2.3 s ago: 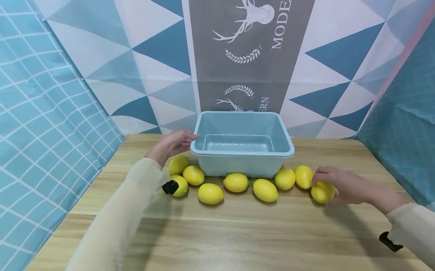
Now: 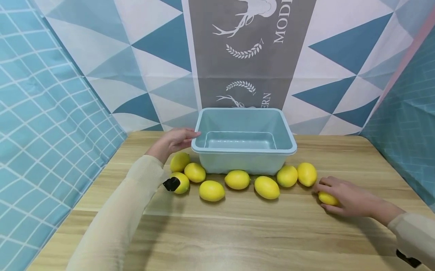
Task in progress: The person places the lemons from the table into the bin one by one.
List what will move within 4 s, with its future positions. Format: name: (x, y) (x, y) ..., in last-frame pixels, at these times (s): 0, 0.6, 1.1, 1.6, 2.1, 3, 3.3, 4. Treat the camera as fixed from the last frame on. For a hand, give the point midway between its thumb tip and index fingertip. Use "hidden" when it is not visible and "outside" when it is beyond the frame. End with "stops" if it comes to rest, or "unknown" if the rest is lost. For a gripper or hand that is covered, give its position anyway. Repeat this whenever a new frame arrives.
yellow lemon: (329, 197) (329, 196) (331, 196) (334, 194) (336, 185) (335, 176) (335, 174) (329, 163)
right hand: (315, 202) (317, 201) (320, 200) (322, 199) (325, 190) (325, 181) (324, 180) (319, 171)

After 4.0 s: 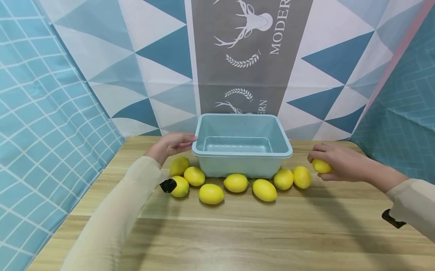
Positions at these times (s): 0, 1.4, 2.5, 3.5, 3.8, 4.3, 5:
yellow lemon: (322, 165) (320, 150) (308, 134) (289, 131) (279, 131) (266, 129) (256, 126)
right hand: (313, 172) (311, 157) (301, 141) (282, 139) (274, 138) (261, 137) (251, 134)

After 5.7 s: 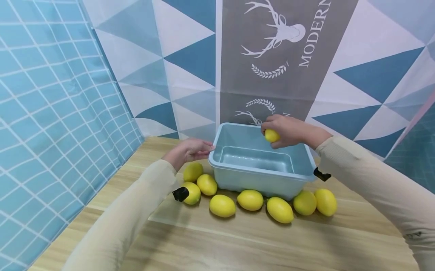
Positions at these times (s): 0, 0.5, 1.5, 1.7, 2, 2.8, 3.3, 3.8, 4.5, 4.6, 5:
yellow lemon: (272, 135) (271, 133) (266, 134) (264, 136) (262, 138) (258, 144) (261, 156) (267, 165) stops
right hand: (266, 141) (264, 140) (259, 141) (258, 142) (257, 144) (254, 149) (257, 164) (259, 157) (275, 146) (280, 146) (299, 152)

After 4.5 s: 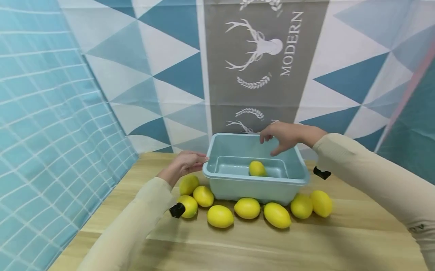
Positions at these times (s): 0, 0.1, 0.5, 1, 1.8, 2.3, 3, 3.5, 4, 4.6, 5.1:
yellow lemon: (321, 203) (321, 203) (321, 203) (321, 203) (321, 203) (321, 203) (322, 203) (325, 207) (327, 212) (331, 214) (331, 217)
right hand: (264, 151) (269, 151) (287, 155) (312, 163) (321, 188) (317, 203) (316, 207) (317, 211) (318, 214) (324, 221) (321, 226)

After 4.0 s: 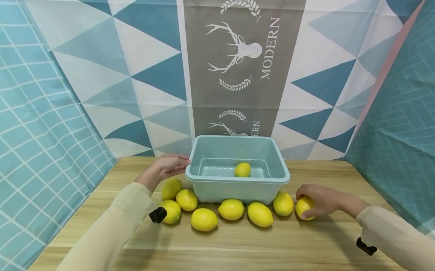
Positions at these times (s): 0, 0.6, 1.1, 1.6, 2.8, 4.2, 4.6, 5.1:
yellow lemon: (306, 208) (309, 209) (309, 212) (310, 213) (307, 213) (310, 206) (309, 201) (312, 194)
right hand: (297, 210) (303, 217) (300, 222) (299, 221) (295, 217) (299, 210) (299, 206) (303, 198)

